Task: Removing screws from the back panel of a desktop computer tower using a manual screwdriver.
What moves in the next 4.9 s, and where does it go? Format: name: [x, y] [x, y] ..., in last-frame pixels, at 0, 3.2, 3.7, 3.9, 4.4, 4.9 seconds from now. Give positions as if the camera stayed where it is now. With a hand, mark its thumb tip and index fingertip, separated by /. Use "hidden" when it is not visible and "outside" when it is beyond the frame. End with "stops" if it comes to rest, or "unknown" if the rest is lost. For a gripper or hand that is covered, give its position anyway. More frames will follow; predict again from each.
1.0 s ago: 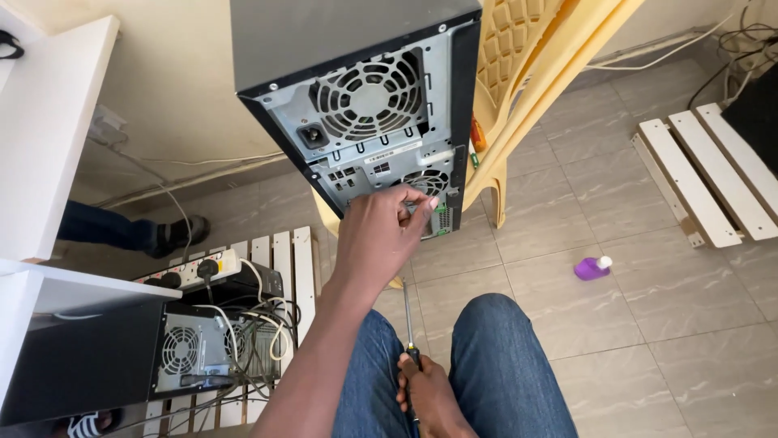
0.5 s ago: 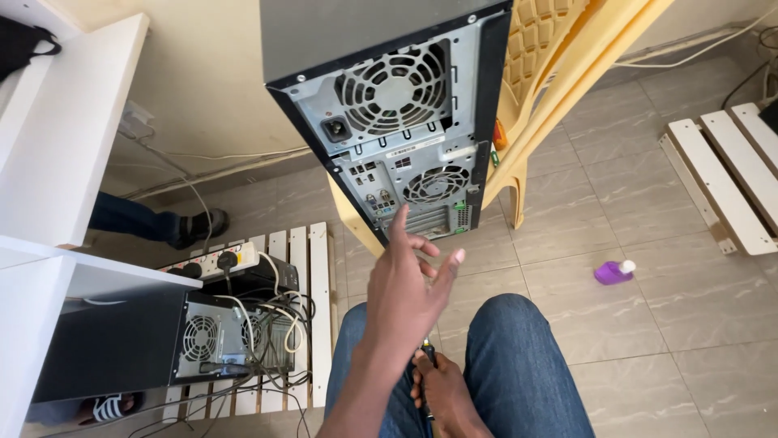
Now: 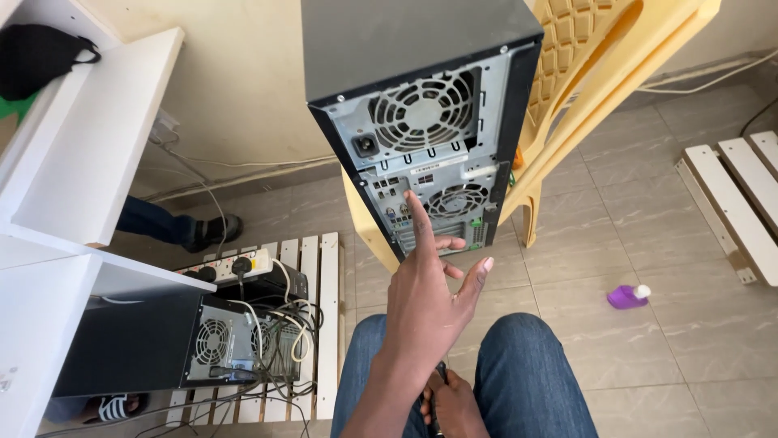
long screwdriver with black and yellow handle: [441, 370] hidden hidden hidden [484, 301] [507, 251]
left hand: [490, 261]/[408, 193] [499, 319]/[500, 279] [422, 201]/[402, 141] [428, 174]/[410, 98] [413, 188]/[400, 140] [394, 164]/[380, 132]

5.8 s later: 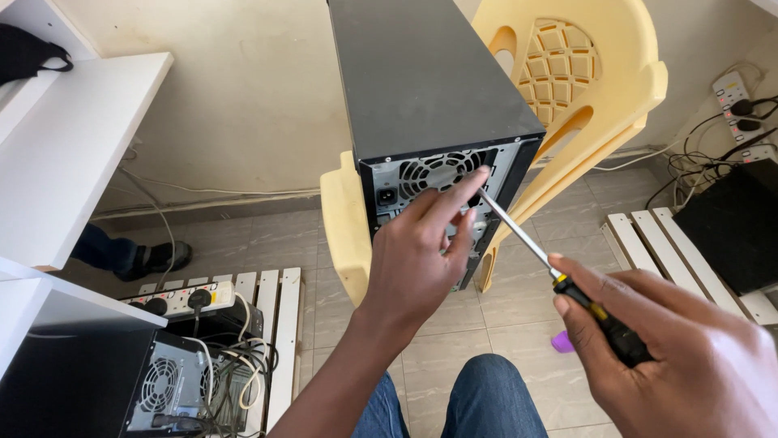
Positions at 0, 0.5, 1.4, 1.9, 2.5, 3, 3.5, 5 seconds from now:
long screwdriver with black and yellow handle: [550, 266] [554, 242] [547, 298] [527, 271] [541, 255] [594, 290] [468, 371] [527, 248]
left hand: [466, 212]/[483, 169] [488, 200]/[490, 181] [429, 162]/[399, 112] [312, 170]/[328, 134] [530, 241]/[536, 214] [492, 223]/[481, 169] [402, 171]/[413, 154] [492, 257]/[500, 222]
right hand: [570, 286]/[559, 247] [580, 266]/[553, 232] [574, 352]/[553, 289] [553, 310]/[529, 256] [553, 285]/[530, 230] [616, 348]/[600, 278] [456, 417]/[469, 370] [526, 252]/[542, 240]

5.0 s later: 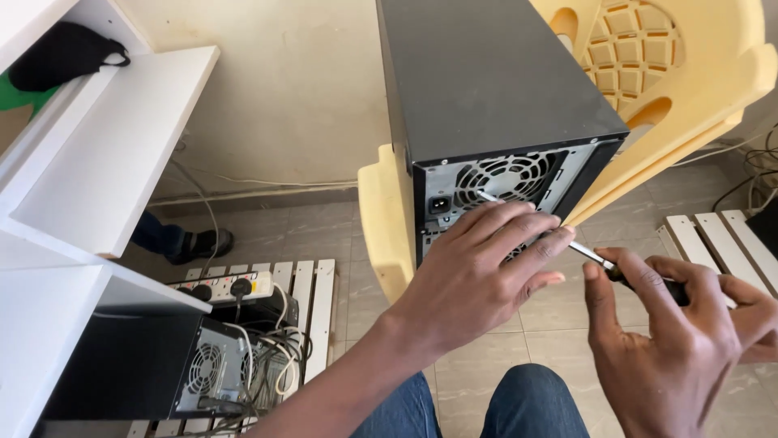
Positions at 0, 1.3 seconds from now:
long screwdriver with black and yellow handle: [593, 257] [536, 323]
left hand: [558, 268]/[571, 230] [478, 177]/[518, 118]
right hand: [592, 261]/[613, 249] [541, 342]/[538, 320]

